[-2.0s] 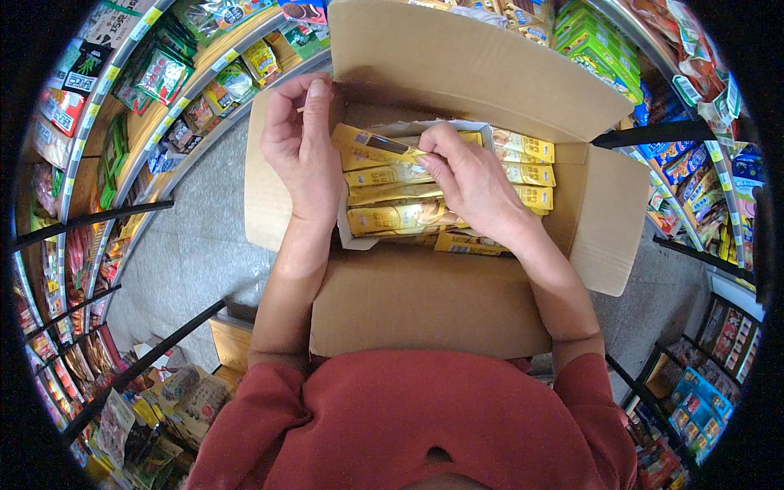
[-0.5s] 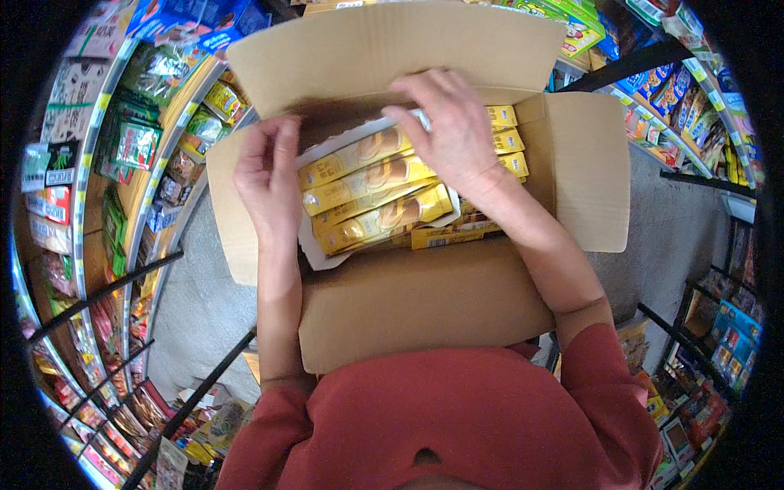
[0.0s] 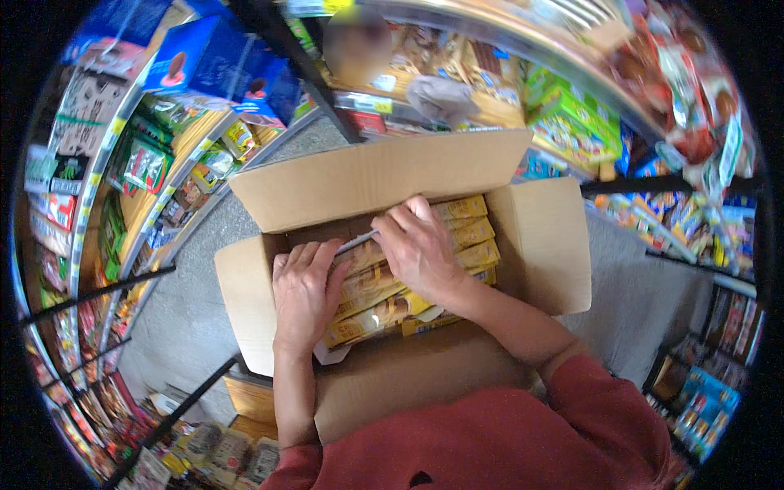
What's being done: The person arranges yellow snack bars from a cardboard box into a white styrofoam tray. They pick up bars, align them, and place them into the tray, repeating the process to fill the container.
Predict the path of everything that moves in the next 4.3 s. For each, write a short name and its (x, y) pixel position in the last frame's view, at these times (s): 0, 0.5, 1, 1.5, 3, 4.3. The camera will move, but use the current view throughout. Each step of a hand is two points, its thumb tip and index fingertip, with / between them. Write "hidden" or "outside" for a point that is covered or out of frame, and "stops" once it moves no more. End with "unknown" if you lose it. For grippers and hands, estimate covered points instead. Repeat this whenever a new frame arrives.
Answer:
white tray of yellow packets: (374, 292) (374, 297) (416, 322) (408, 329) (395, 337) (395, 337)
yellow stick packet: hidden hidden hidden hidden (409, 270) (366, 239)
yellow stick packet: hidden hidden hidden hidden (387, 289) (332, 268)
yellow stick packet: hidden hidden hidden hidden (378, 293) (322, 274)
pair of yellow stick packets: hidden hidden hidden hidden (431, 248) (460, 237)
left hand: (343, 263)/(337, 245) (337, 258)/(335, 238) (396, 268)/(392, 264) (376, 277)/(377, 274) (377, 254)/(395, 224) (302, 223)/(304, 196)
right hand: (386, 235)/(388, 228) (406, 238)/(408, 242) (470, 281)/(475, 275) (492, 299)/(509, 237) (415, 299)/(418, 251) (435, 279)/(441, 255)

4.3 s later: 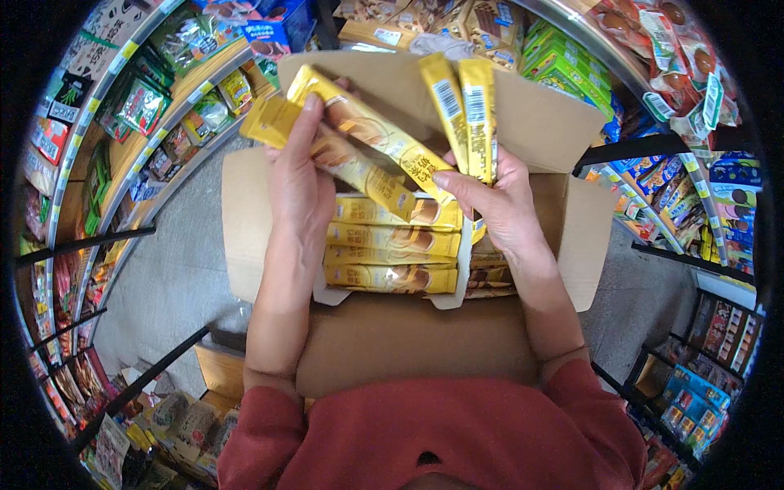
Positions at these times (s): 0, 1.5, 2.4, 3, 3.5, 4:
yellow stick packet: (371, 132) (384, 148) (410, 195) (394, 213) hidden hidden
yellow stick packet: (333, 156) (364, 181) (248, 205) (288, 193) (345, 188) (355, 179)
yellow stick packet: (321, 162) (354, 185) (260, 178) (311, 179) (363, 184) (321, 178)
pair of yellow stick packets: (467, 135) (442, 158) (523, 161) (428, 180) (424, 169) (431, 170)
left hand: (313, 98)/(318, 81) (391, 135)/(380, 123) (152, 163)/(167, 146) (180, 145)/(214, 121) (259, 119)/(322, 106) (262, 119)/(327, 105)
right hand: (441, 177)/(447, 156) (430, 212)/(427, 176) (500, 228)/(500, 190) (436, 227)/(454, 203) (403, 231)/(402, 194) (418, 228)/(419, 194)

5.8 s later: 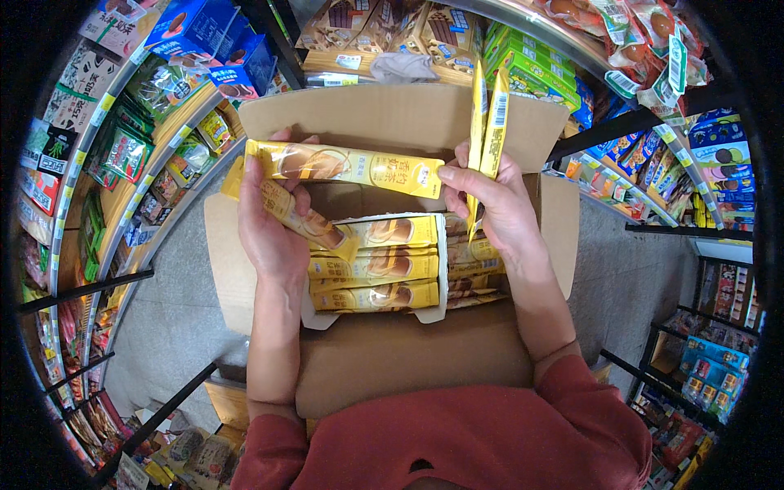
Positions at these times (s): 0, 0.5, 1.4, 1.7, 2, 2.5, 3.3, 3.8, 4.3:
yellow stick packet: (347, 167) (350, 167) (338, 200) (335, 197) (340, 194) (361, 202) (330, 199) (358, 263) (364, 276)
yellow stick packet: (290, 211) (301, 223) (320, 226) (313, 226) (306, 225) (333, 230) (306, 221) (245, 212) (267, 203)
pair of yellow stick packets: (488, 141) (504, 141) (397, 175) (416, 169) (432, 160) (417, 175) (399, 192) (421, 237) (389, 243)
left hand: (247, 161)/(284, 133) (213, 173)/(295, 138) (326, 171)/(334, 149) (294, 164)/(310, 150) (298, 162)/(304, 150) (347, 173)/(340, 159) (294, 161)/(296, 152) (153, 220)/(174, 187) (173, 198)/(188, 168)
right hand: (445, 173)/(461, 168) (465, 160)/(478, 154) (382, 253)/(379, 221) (394, 234)/(393, 202) (406, 216)/(413, 188) (388, 227)/(390, 194) (394, 243)/(390, 207) (432, 270)/(426, 234) (413, 261)/(417, 231)

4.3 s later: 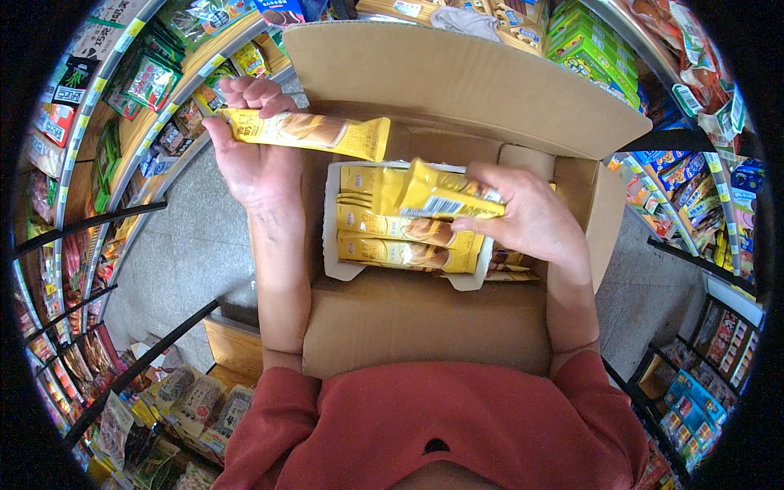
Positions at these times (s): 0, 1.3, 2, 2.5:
yellow stick packet: (306, 131) (389, 112) stops
pair of yellow stick packets: (439, 196) (512, 120) (525, 122) (534, 120)
left hand: (197, 116)/(221, 81) (432, 124)/(448, 110) (445, 137)/(444, 115) (445, 140)/(442, 115)
right hand: (461, 221)/(471, 189) (468, 174)/(482, 144) (479, 163)/(492, 143) (481, 161)/(496, 144)

